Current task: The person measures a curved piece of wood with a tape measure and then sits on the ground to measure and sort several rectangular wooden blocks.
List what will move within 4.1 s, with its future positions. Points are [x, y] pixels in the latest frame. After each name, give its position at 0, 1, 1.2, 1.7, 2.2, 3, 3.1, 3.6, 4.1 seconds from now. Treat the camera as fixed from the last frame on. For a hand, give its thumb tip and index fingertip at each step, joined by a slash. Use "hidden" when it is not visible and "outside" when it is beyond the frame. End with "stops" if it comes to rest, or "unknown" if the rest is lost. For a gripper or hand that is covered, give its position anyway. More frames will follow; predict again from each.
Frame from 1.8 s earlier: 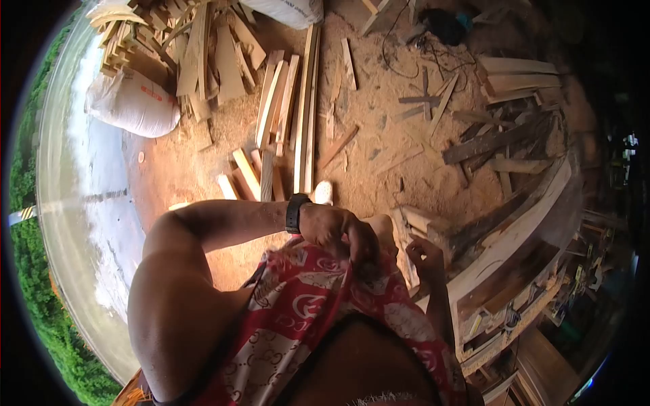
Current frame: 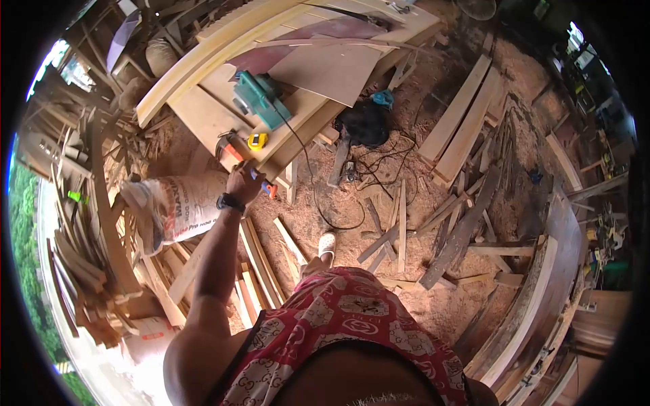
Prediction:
yellow tape measure: [258, 141] [306, 189] [389, 236] [441, 274] [437, 341] outside outside [491, 401] [510, 388]
left hand: [264, 173]/[257, 158] [303, 177]/[309, 180] [390, 218]/[396, 227] [432, 262]/[429, 274] [435, 332]/[432, 333] [542, 259]/[537, 253] [539, 273]/[535, 269] [545, 275]/[541, 276] [549, 272]/[545, 271]
right hand: [411, 312]/[412, 311] [415, 217]/[415, 211] [398, 223]/[390, 211] [443, 269]/[444, 271] [440, 341]/[434, 336] outside outside [477, 401]/[474, 401] [485, 393]/[482, 394]

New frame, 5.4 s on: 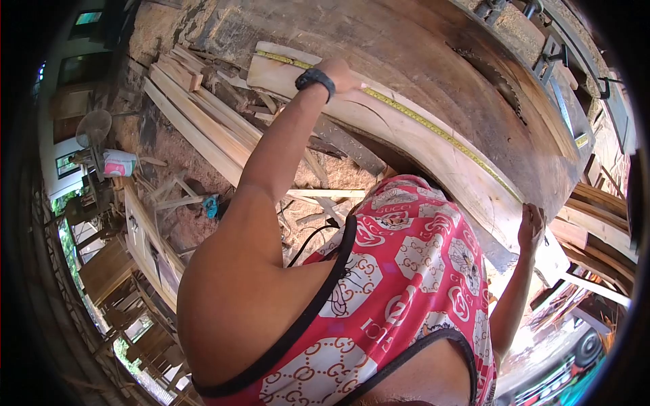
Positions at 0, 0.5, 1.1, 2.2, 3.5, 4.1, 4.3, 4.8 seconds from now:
yellow tape measure: [528, 209] [529, 210] [528, 209] [529, 214] [529, 215] [525, 221] [519, 215] [503, 212]
left hand: [365, 83]/[340, 76] [367, 85]/[339, 79] [380, 93]/[353, 80] [383, 98]/[359, 83] [384, 97]/[359, 84] [387, 100]/[363, 84] stops
right hand: [527, 205]/[528, 204] [527, 204]/[527, 204] [526, 205]/[527, 205] [527, 208]/[528, 208] [527, 210]/[528, 210] [522, 215]/[525, 215] [515, 212]/[517, 212] [499, 208]/[501, 208]

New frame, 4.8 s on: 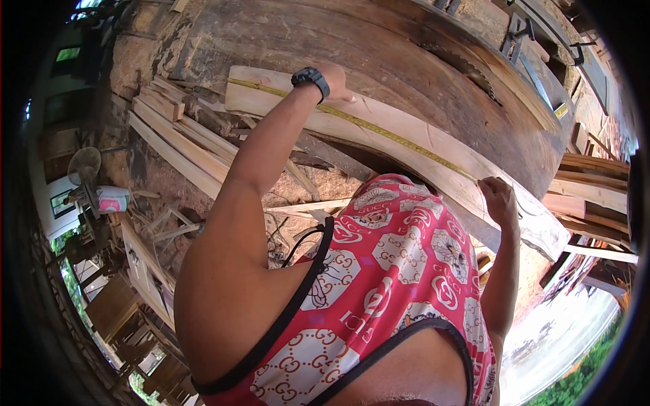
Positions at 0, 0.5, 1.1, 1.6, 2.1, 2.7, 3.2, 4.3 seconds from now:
yellow tape measure: [486, 185] [494, 199] [508, 196] [508, 191] [523, 199] [539, 213] [534, 207] [500, 151]
left hand: [353, 98]/[330, 82] [353, 99]/[330, 84] [354, 100]/[330, 89] [356, 100]/[343, 102] [366, 102]/[347, 103] [367, 103]/[349, 100] [432, 123]/[420, 114] [445, 109]/[435, 111]
right hand: [482, 181]/[484, 182] [490, 193]/[492, 195] [505, 191]/[507, 195] [504, 186]/[506, 190] [513, 190]/[520, 194] [526, 201]/[533, 207] [528, 200]/[535, 206] [491, 140]/[500, 144]

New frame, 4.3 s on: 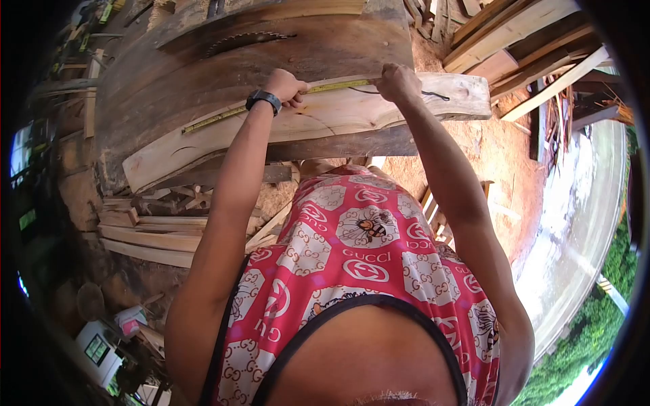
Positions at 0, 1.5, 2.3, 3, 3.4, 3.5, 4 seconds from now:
yellow tape measure: [387, 81] [454, 96] [450, 99] [453, 203] [443, 202] [444, 201] [438, 180]
left hand: [309, 84]/[302, 92] [244, 110]/[235, 120] [243, 113]/[235, 120] [241, 103]/[234, 114] [242, 114]/[235, 116] [242, 126]/[235, 120] [268, 180]/[242, 162]
right hand: [372, 77]/[386, 75] [441, 93]/[447, 92] [439, 95]/[445, 94] [446, 178]/[446, 183] [440, 193]/[439, 197] [441, 195]/[440, 196] [430, 172]/[429, 181]

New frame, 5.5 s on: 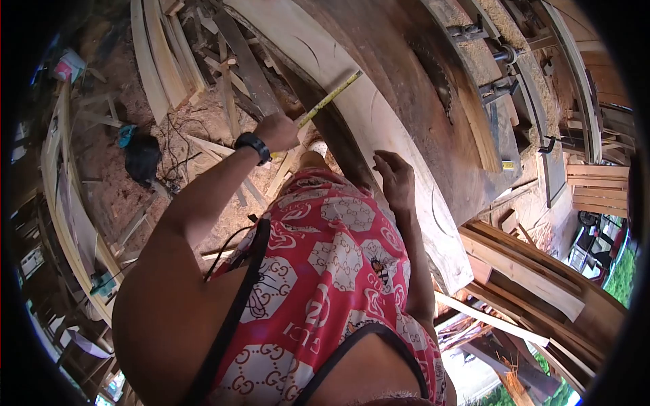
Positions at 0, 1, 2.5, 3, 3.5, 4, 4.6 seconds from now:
yellow tape measure: [281, 138] [268, 135] [305, 128] stops
left hand: [291, 134]/[288, 133] [282, 123]/[272, 132] [323, 99]/[319, 104] stops
right hand: [378, 156]/[378, 151] [362, 72]/[360, 66] [361, 75]/[365, 68] stops

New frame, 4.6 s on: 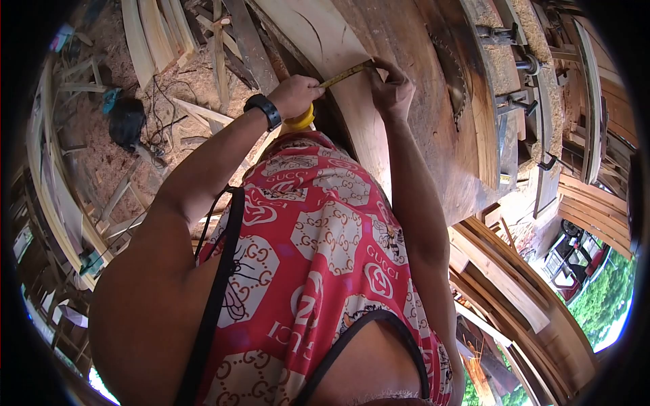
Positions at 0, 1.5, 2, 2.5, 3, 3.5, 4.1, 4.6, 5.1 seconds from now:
yellow tape measure: [300, 118] [301, 120] [301, 121] [301, 121] [302, 121] [303, 122] [307, 117] [270, 137] [252, 187]
left hand: [322, 88]/[317, 91] [321, 89]/[318, 92] [321, 91]/[318, 95] [321, 91]/[319, 95] [322, 91]/[320, 94] [323, 93]/[320, 94] [323, 85]/[312, 92] [283, 108]/[278, 112] [265, 161]/[263, 163]
right hand: [371, 68]/[376, 59] [350, 77]/[374, 51] unknown

